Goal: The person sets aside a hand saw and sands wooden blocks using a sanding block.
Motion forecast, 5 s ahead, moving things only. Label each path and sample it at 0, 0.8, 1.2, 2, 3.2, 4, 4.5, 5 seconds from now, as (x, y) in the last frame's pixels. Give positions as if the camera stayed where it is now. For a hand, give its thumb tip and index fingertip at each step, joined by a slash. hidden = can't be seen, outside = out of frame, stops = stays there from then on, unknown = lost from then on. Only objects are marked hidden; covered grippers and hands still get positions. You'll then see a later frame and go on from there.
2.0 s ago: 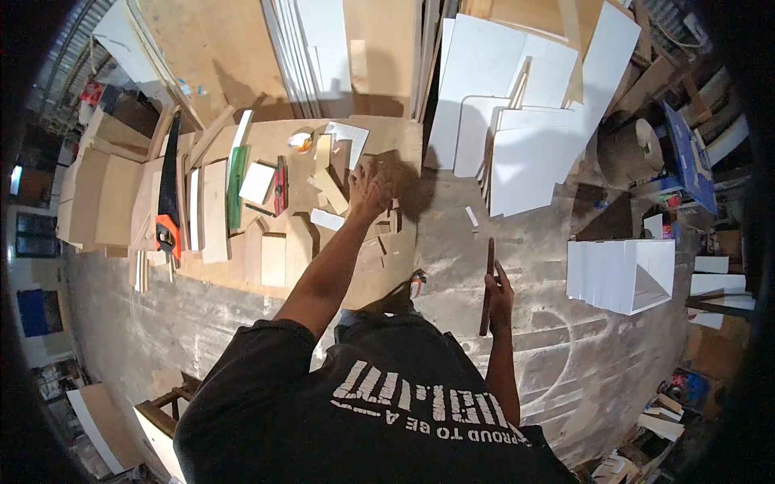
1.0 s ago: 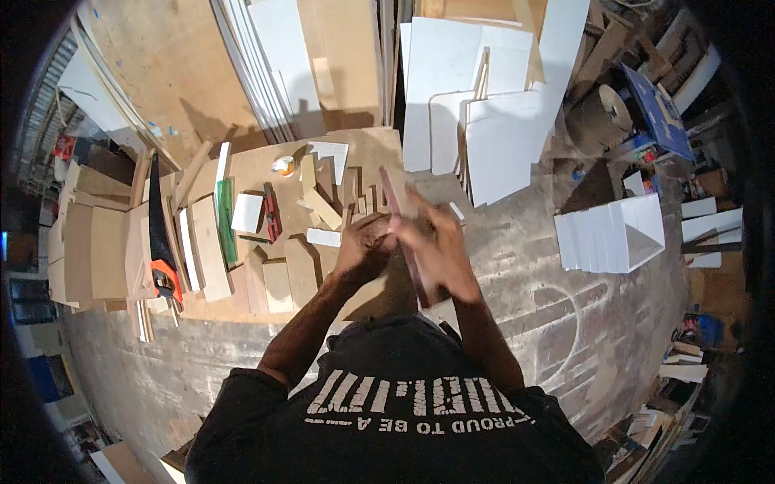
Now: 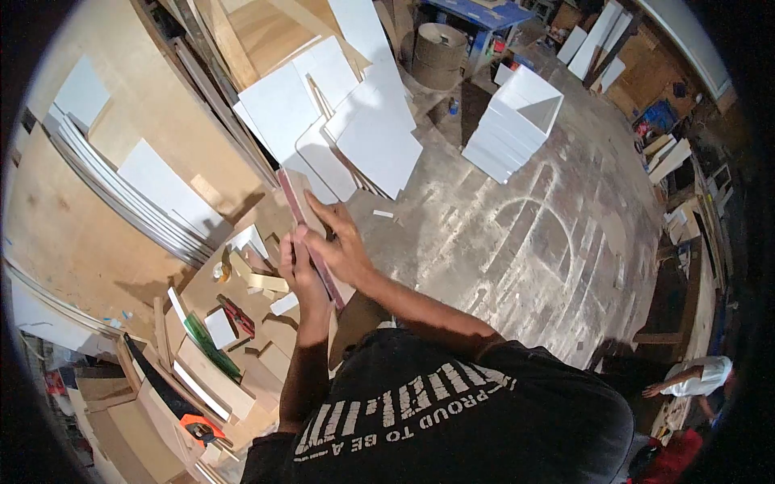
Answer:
long reddish sanding block: (311, 238) (288, 178) (282, 275) (276, 279) (341, 261) (345, 253) (372, 248) (309, 262)
long narrow plywood strip: hidden (291, 280) (250, 292) hidden (295, 285) (289, 307) stops
small wooden block: hidden hidden hidden hidden hidden hidden (287, 283) (291, 266)
left hand: (297, 238)/(303, 231) (269, 259)/(280, 251) (233, 280)/(244, 267) (256, 269)/(264, 255) (305, 286)/(299, 276) (290, 305)/(280, 304) (292, 276)/(288, 279) (293, 267)/(288, 263)
right hand: (305, 240)/(312, 198) (278, 182)/(296, 159) (269, 266)/(265, 241) (266, 285)/(264, 244) (340, 239)/(326, 251) (344, 230)/(333, 243) (369, 232)/(362, 244) (302, 258)/(290, 254)

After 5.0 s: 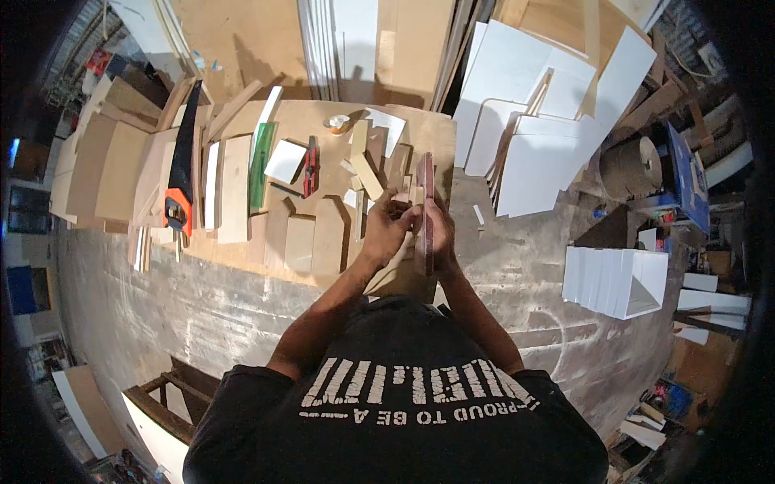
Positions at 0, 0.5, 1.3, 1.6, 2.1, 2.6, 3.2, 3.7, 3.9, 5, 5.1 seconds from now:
long reddish sanding block: (427, 214) (414, 240) (414, 213) (421, 216) (487, 229) (474, 277) (448, 246) (464, 214) (475, 213) (465, 201) (466, 214)
small wooden block: (414, 203) (405, 215) (411, 194) (409, 226) (397, 223) (389, 219) (381, 215) stops
small wooden block: hidden hidden hidden hidden hidden hidden (441, 224) (449, 231) (431, 224) (410, 217) (392, 198)
left hand: (416, 207)/(412, 196) (409, 216)/(410, 199) (400, 211)/(403, 198) (405, 220)/(409, 213) (398, 238)/(396, 227) (435, 181)/(435, 167) (445, 226)/(447, 224) (444, 236)/(446, 231) (436, 223)/(438, 217) (411, 219)/(417, 210) (388, 196)/(390, 188)
right hand: (427, 206)/(420, 189) (417, 222)/(419, 203) (417, 199)/(421, 178) (418, 212)/(423, 190) (493, 215)/(501, 207) (478, 265)/(486, 255) (451, 237)/(456, 218) (471, 203)/(472, 190) (481, 200)/(479, 182) (465, 174)/(469, 161) (476, 195)/(467, 175)

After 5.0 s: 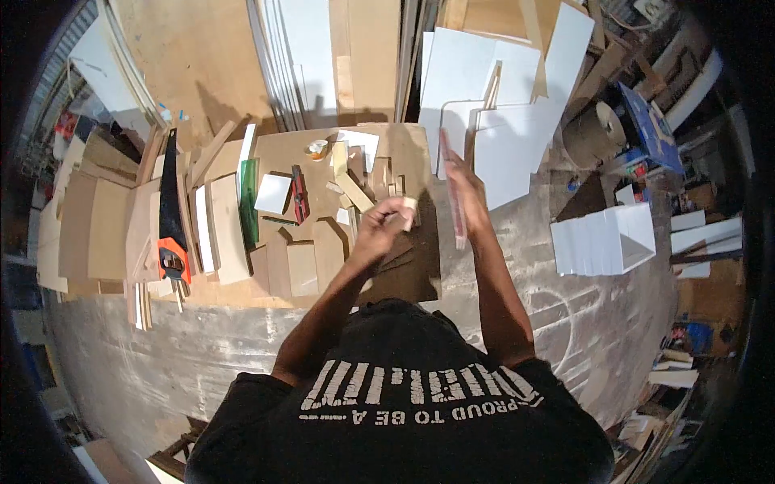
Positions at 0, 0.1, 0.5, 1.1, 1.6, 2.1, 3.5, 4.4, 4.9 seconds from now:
long reddish sanding block: (453, 189) (457, 198) (435, 223) (440, 235) (434, 246) (468, 259) (442, 236) (436, 211) (431, 212)
small wooden block: (408, 213) (388, 200) (409, 211) (426, 214) (384, 216) (356, 217) hidden hidden hidden
left hand: (409, 214)/(412, 205) (385, 198)/(384, 191) (416, 207)/(413, 202) (428, 226)/(430, 219) (430, 231)/(436, 239) (367, 225)/(363, 215) (430, 189)/(432, 179) (420, 209)/(419, 197) (420, 208)/(424, 197)
right hand: (448, 164)/(447, 155) (463, 178)/(450, 166) (438, 204)/(436, 188) (440, 224)/(447, 201) (431, 236)/(447, 211) (469, 242)/(480, 232) (439, 228)/(453, 200) (441, 195)/(437, 172) (435, 197)/(441, 176)

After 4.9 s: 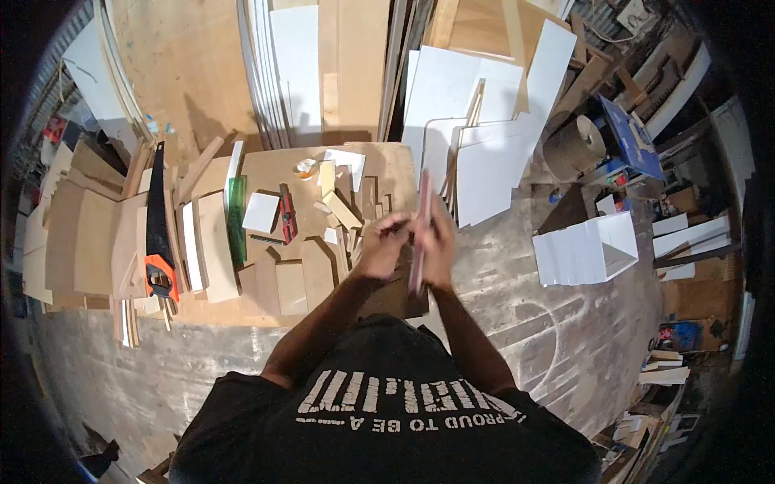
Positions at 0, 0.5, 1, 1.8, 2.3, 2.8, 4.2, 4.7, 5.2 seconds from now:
long reddish sanding block: (420, 232) (449, 191) (422, 256) (437, 264) (459, 271) (467, 301) (452, 248) (465, 221) (445, 263)
small wooden block: (411, 226) (419, 231) (401, 227) (420, 251) (362, 249) hidden hidden hidden hidden
short pale wooden strip: hidden hidden hidden hidden hidden hidden (442, 218) (449, 258) (432, 240)
left hand: (409, 228)/(412, 217) (419, 230)/(419, 218) (398, 233)/(401, 218) (426, 258)/(426, 248) (379, 275)/(375, 267) (378, 242)/(374, 227) (445, 233)/(443, 203) (443, 262)/(449, 246) (442, 230)/(452, 223)
right hand: (425, 218)/(429, 197) (450, 172)/(457, 157) (413, 241)/(425, 211) (451, 245)/(427, 239) (475, 248)/(457, 250) (480, 282)/(467, 285) (454, 235)/(454, 213) (462, 220)/(471, 203) (443, 256)/(467, 223)

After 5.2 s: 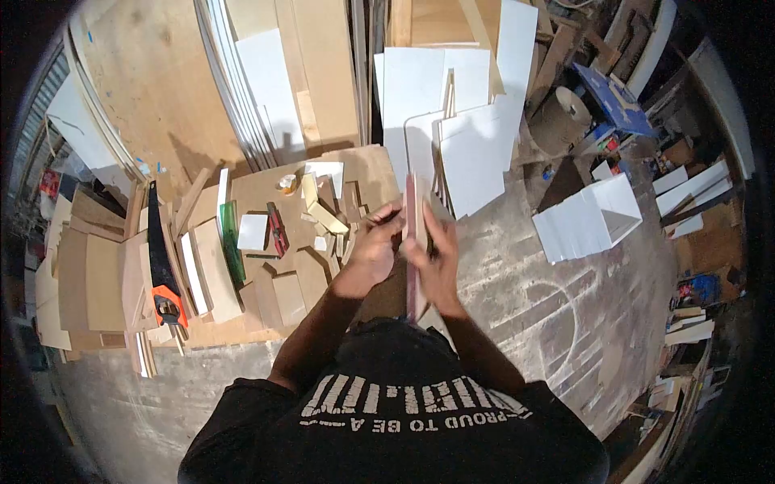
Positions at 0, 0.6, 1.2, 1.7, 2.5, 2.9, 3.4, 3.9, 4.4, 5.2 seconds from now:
long reddish sanding block: (413, 247) (403, 227) (389, 221) (400, 205) (406, 224) (410, 225) (399, 238) (414, 186) (395, 230) (441, 250)
short pale wooden strip: (398, 226) (391, 242) (379, 218) (389, 208) (399, 197) (379, 211) (377, 214) (378, 214) (362, 203) (341, 246)
left hand: (405, 215)/(415, 207) (384, 233)/(391, 222) (375, 223)/(376, 211) (388, 206)/(395, 200) (397, 207)/(404, 193) (379, 219)/(384, 205) (370, 222)/(380, 205) (382, 221)/(386, 211) (375, 207)/(370, 200) (357, 259)/(354, 259)
right hand: (409, 239)/(429, 204) (394, 219)/(414, 181) (389, 207)/(391, 181) (397, 195)/(408, 167) (400, 214)/(421, 179) (401, 209)/(402, 188) (388, 207)/(396, 189) (410, 159)/(414, 155) (402, 208)/(389, 203) (450, 224)/(442, 229)

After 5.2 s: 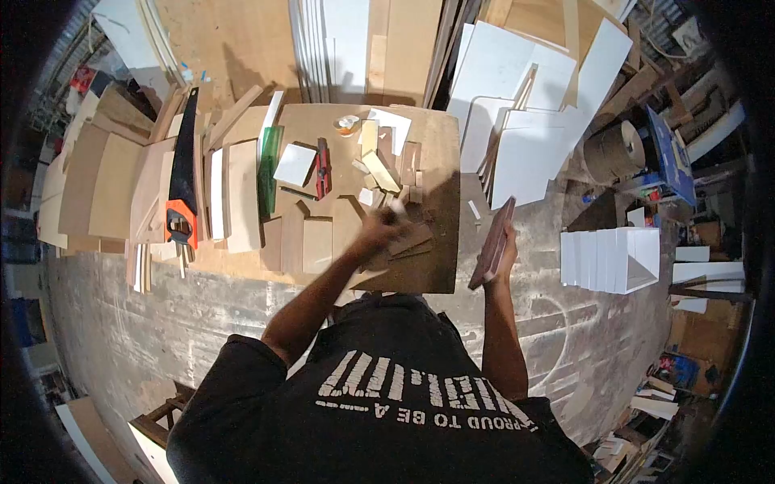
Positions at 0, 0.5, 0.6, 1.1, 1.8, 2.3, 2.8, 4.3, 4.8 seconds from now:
long reddish sanding block: (492, 244) (480, 278) (480, 280) (486, 274) (463, 247) (482, 194) (447, 235) (491, 206) (481, 264)
short pale wooden strip: hidden hidden hidden (412, 169) (440, 228) (426, 215) (437, 202) (457, 229) (354, 186)
left hand: (408, 227)/(403, 225) (378, 204)/(369, 191) (387, 205)/(379, 195) (421, 199)/(428, 173) (446, 241)/(453, 234) (430, 214)/(438, 209) (440, 199)/(450, 188) (453, 223)/(458, 215) (366, 200)/(365, 192)
right hand: (511, 223)/(497, 223) (494, 259)/(482, 262) (494, 259)/(484, 260) (498, 255)/(490, 250) (456, 231)/(455, 215) (477, 177)/(487, 158) (445, 220)/(476, 188) (490, 192)/(504, 174) (477, 241)/(483, 235)

